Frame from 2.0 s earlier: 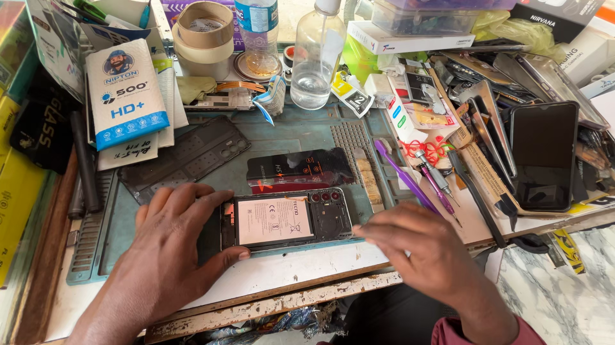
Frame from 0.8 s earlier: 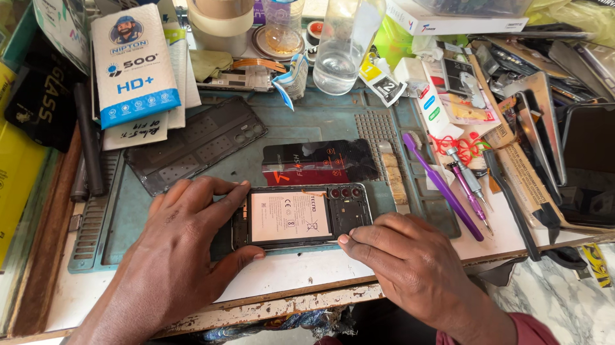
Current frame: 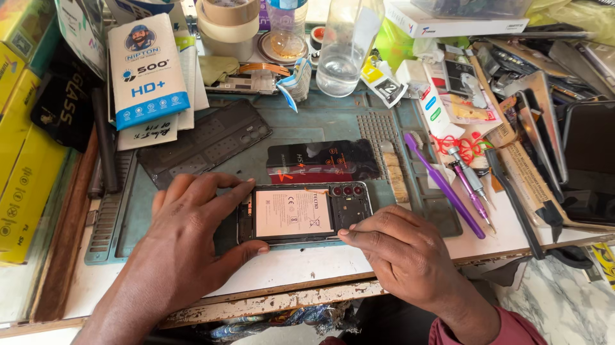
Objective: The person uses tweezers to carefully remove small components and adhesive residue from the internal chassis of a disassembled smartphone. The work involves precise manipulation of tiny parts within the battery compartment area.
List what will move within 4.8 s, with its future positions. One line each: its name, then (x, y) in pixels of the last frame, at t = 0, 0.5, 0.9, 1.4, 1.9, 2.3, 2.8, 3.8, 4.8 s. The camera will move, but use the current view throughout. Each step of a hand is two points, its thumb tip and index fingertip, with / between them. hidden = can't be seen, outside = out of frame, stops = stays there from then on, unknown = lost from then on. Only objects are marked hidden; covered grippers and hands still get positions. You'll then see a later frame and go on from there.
metal tweezers: hidden (343, 240) (359, 235) (367, 222) (426, 249) (476, 272) (426, 284) (401, 280) (422, 281)
left hand: (261, 250)/(249, 183) (328, 248)/(322, 240) (320, 240)/(319, 237) (281, 232)/(275, 236) (198, 209)/(207, 195) (321, 248)/(313, 194) (331, 245)/(323, 183) stops
right hand: (361, 242)/(344, 233) (360, 245)/(347, 236) (373, 237)/(372, 229) (381, 231)/(380, 221) (446, 216)/(447, 199) (434, 241)/(435, 220) (395, 259)/(400, 248) (380, 247)/(384, 240) (390, 247)/(398, 245)

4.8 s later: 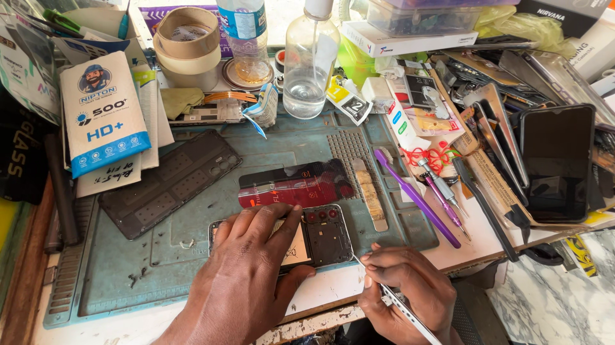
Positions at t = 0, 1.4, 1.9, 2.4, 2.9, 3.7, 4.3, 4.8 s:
metal tweezers: (399, 304) (396, 309) (395, 307) (404, 305) (401, 305) (412, 305) (414, 301) (401, 306)
left hand: (309, 273)/(295, 210) (314, 276)/(302, 211) (317, 275)/(303, 210) (348, 261)/(358, 211) (361, 250)/(361, 245) (353, 218)/(356, 214) (231, 230)/(220, 223) (300, 274)/(288, 208)
right hand: (366, 270)/(373, 269) (363, 268)/(374, 269) (361, 267)/(369, 262) (369, 267)/(376, 263) (371, 270)/(375, 263) (378, 276)/(385, 265) (376, 274)/(381, 265) (367, 273)/(375, 271)

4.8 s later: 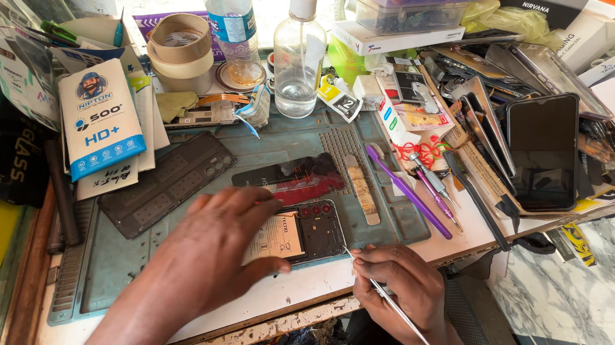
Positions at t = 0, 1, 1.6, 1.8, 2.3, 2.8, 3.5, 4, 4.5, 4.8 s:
metal tweezers: (387, 297) (380, 302) (379, 305) (377, 306) (388, 299) (378, 302) (386, 300) (395, 301) stops
left hand: (286, 268)/(274, 204) (289, 276)/(281, 207) stops
right hand: (355, 265)/(362, 263) (350, 273)/(353, 266) (346, 271)/(350, 266) (345, 272)/(346, 266) (348, 274)/(355, 264) (345, 270)/(349, 266) (347, 274)/(354, 264) (356, 270)/(362, 259) (352, 273)/(356, 262) (354, 275)/(358, 264)

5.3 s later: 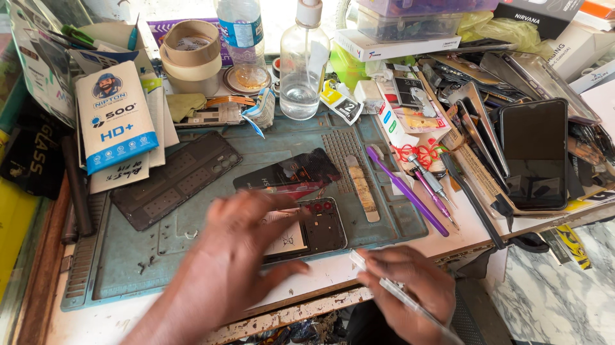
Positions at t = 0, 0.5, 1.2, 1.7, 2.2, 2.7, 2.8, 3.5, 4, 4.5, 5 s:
metal tweezers: (407, 300) (385, 332) (395, 276) (386, 282) (379, 290) (376, 288) (376, 288) (371, 281) (379, 286) (389, 281) (374, 282)
left hand: (305, 272)/(304, 211) (308, 314)/(313, 316) (246, 248)/(236, 210) (312, 248)/(286, 194) (315, 252)/(288, 196) (315, 250)/(289, 194) (314, 252)/(289, 196) (317, 254)/(291, 197) stops
right hand: (359, 275)/(371, 260) (353, 328)/(363, 316) (366, 262)/(366, 240) (361, 262)/(366, 253) (354, 259)/(361, 256) (355, 257)/(361, 253) (354, 257)/(360, 252) (350, 254)/(356, 247) (355, 260)/(362, 254) (357, 255)/(364, 244) (348, 250)/(355, 245)

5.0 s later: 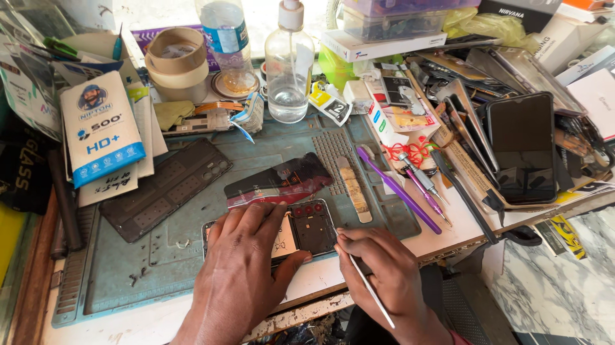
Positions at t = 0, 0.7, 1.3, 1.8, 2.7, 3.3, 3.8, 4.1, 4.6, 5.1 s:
metal tweezers: (365, 280) (380, 274) (376, 279) (377, 284) (374, 286) (373, 285) (373, 285) (372, 285) (370, 283) (385, 271)
phone back cover, silver with black inside: (166, 190) (174, 184) (84, 118) (35, 121) (20, 122) (20, 121) (27, 119) (29, 112) (65, 125) (89, 133)
left hand: (308, 256)/(281, 199) (187, 206)/(170, 195) (32, 137)/(52, 138) outside/(10, 167) outside outside outside/(1, 148) (33, 161)/(17, 158) (88, 123)/(71, 122) (231, 179)/(209, 142)
right hand: (339, 249)/(345, 244) (351, 251)/(356, 235) (347, 257)/(353, 244) (347, 257)/(353, 246) (345, 258)/(352, 248) (344, 259)/(351, 249) (343, 260)/(351, 248) (342, 259)/(351, 250) (343, 260)/(350, 251) (354, 251)/(359, 234)

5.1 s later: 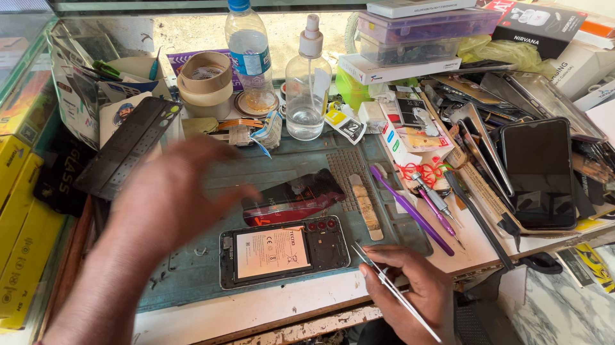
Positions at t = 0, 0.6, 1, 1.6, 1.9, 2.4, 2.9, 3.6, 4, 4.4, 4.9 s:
metal tweezers: (397, 292) (399, 282) (420, 270) (393, 269) (352, 282) (360, 304) (404, 255) (401, 278) (401, 288) (394, 295) (386, 289)
left hand: (252, 195)/(234, 160) (335, 246)/(333, 238) (292, 201)/(276, 198) (164, 229)/(166, 224) (230, 265)/(237, 253) (291, 275)/(292, 274) (162, 261)/(144, 268) (304, 277)/(330, 198) (300, 281)/(308, 219) stops
right hand: (366, 270)/(371, 254) (365, 275)/(374, 260) (378, 246)/(379, 228) (357, 245)/(361, 235) (311, 265)/(316, 255) (318, 287)/(321, 279) (381, 244)/(378, 228) (370, 269)/(375, 244) (368, 273)/(373, 259) (364, 275)/(373, 270) (359, 270)/(368, 261)

